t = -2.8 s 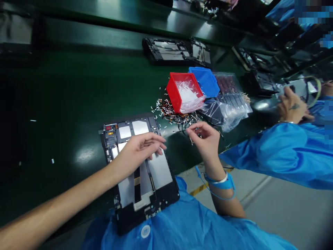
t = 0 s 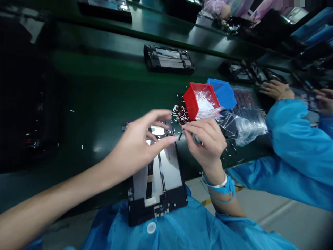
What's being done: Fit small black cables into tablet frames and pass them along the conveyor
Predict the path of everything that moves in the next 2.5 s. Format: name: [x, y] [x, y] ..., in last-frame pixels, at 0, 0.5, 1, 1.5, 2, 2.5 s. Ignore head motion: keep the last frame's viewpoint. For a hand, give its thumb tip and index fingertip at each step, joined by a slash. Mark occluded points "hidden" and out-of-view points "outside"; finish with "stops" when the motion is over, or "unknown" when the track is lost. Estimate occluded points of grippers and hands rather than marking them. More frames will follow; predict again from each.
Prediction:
small black cable: [181, 134] [156, 149] [134, 163] [132, 164] [134, 160] [137, 154]

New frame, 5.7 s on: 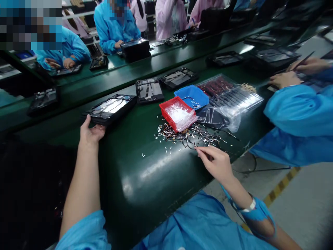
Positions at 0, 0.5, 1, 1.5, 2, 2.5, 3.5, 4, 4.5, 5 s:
black tablet frame with silver panel: [111, 108] [120, 161] [157, 189] [157, 189] [157, 189] [157, 189] [157, 189] [162, 188] [158, 188] [158, 188]
small black cable: [190, 144] [184, 140] [199, 146] [168, 161] [156, 157] [154, 157] [152, 155] [134, 187] [132, 196] [134, 193]
left hand: [89, 112]/[95, 113] [120, 182]/[120, 181] outside [164, 158]/[169, 166] [161, 161]/[168, 161] [159, 156]/[162, 161] [152, 154]/[155, 164] [128, 166]/[128, 155] [129, 226]/[131, 206] [132, 220]/[133, 203]
right hand: [199, 149]/[193, 149] [187, 141]/[187, 142] [199, 142]/[199, 145] [175, 158]/[176, 164] [159, 158]/[154, 160] [157, 157]/[153, 160] [153, 151]/[150, 156] [130, 194]/[136, 187] [129, 187]/[132, 186] [134, 182]/[136, 181]

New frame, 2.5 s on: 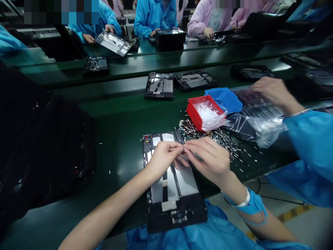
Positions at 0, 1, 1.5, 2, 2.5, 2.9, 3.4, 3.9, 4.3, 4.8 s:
black tablet frame with silver panel: [173, 179] [173, 179] [174, 180] [172, 179] [172, 179] [172, 179] [172, 179] [172, 179] [174, 178] [142, 139]
small black cable: [184, 147] [181, 144] [157, 170] [149, 179] [150, 176] [152, 172] [153, 169] [152, 165] [151, 172] [128, 122]
left hand: [189, 147]/[189, 154] [181, 144]/[183, 154] [147, 149]/[149, 139] [142, 206]/[146, 188] [146, 201]/[147, 185] [153, 203]/[152, 180] [153, 205]/[154, 182] [154, 206]/[155, 184] [143, 189]/[144, 168] [137, 160]/[116, 143]
right hand: [189, 148]/[185, 150] [184, 141]/[179, 145] [152, 176]/[157, 171] [148, 169]/[150, 169] [151, 166]/[153, 166] [150, 165]/[153, 165] [151, 164]/[152, 165] [152, 159]/[153, 160] [177, 158]/[180, 156] [187, 147]/[177, 139]

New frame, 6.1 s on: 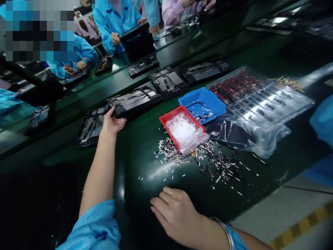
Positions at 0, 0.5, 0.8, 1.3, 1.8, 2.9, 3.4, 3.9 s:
black tablet frame with silver panel: [134, 100] [96, 202] [140, 227] stops
small black cable: hidden hidden [201, 174] [200, 168] [206, 170] [160, 220] [150, 209] [143, 193]
left hand: [116, 107]/[120, 110] [104, 235]/[117, 234] unknown
right hand: [154, 205]/[154, 210] [162, 207]/[159, 208] [203, 174]/[203, 177] [203, 170]/[205, 169] [209, 174]/[209, 172] [157, 206]/[158, 209] [156, 212]/[155, 218] [142, 207]/[135, 212]

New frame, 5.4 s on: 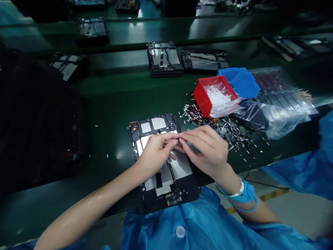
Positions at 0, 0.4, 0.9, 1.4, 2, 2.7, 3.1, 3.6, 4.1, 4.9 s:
small black cable: [180, 138] [179, 132] [159, 154] [135, 163] [137, 159] [140, 150] [137, 148] [138, 149] [138, 148] [140, 152]
left hand: [180, 141]/[188, 140] [179, 139]/[183, 137] [125, 161]/[132, 154] [125, 181]/[133, 167] [119, 180]/[136, 166] [142, 181]/[143, 161] [141, 182]/[144, 161] [140, 182]/[144, 161] [136, 180]/[144, 162] [129, 172]/[131, 154]
right hand: [181, 140]/[176, 141] [218, 103]/[216, 97] [163, 147]/[162, 149] [139, 153]/[139, 150] [139, 147]/[142, 148] [141, 139]/[142, 137] [138, 142]/[143, 141] [137, 141]/[142, 140] [141, 139]/[142, 140] [174, 141]/[175, 133]

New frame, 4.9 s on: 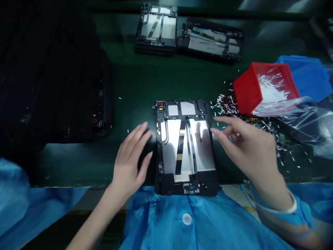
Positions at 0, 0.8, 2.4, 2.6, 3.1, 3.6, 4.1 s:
black tablet frame with silver panel: [186, 147] [196, 28] [232, 38] stops
black tablet frame with silver panel: [211, 40] [211, 40] hidden [177, 76] [181, 130] [173, 146] [196, 168]
left hand: [152, 152]/[157, 133] [196, 36]/[173, 8] unknown
right hand: [209, 130]/[208, 122] [229, 137]/[218, 124] [201, 143]/[200, 143] [209, 139]/[203, 141] [218, 131]/[213, 122] [204, 148]/[204, 134] [265, 136]/[263, 137]

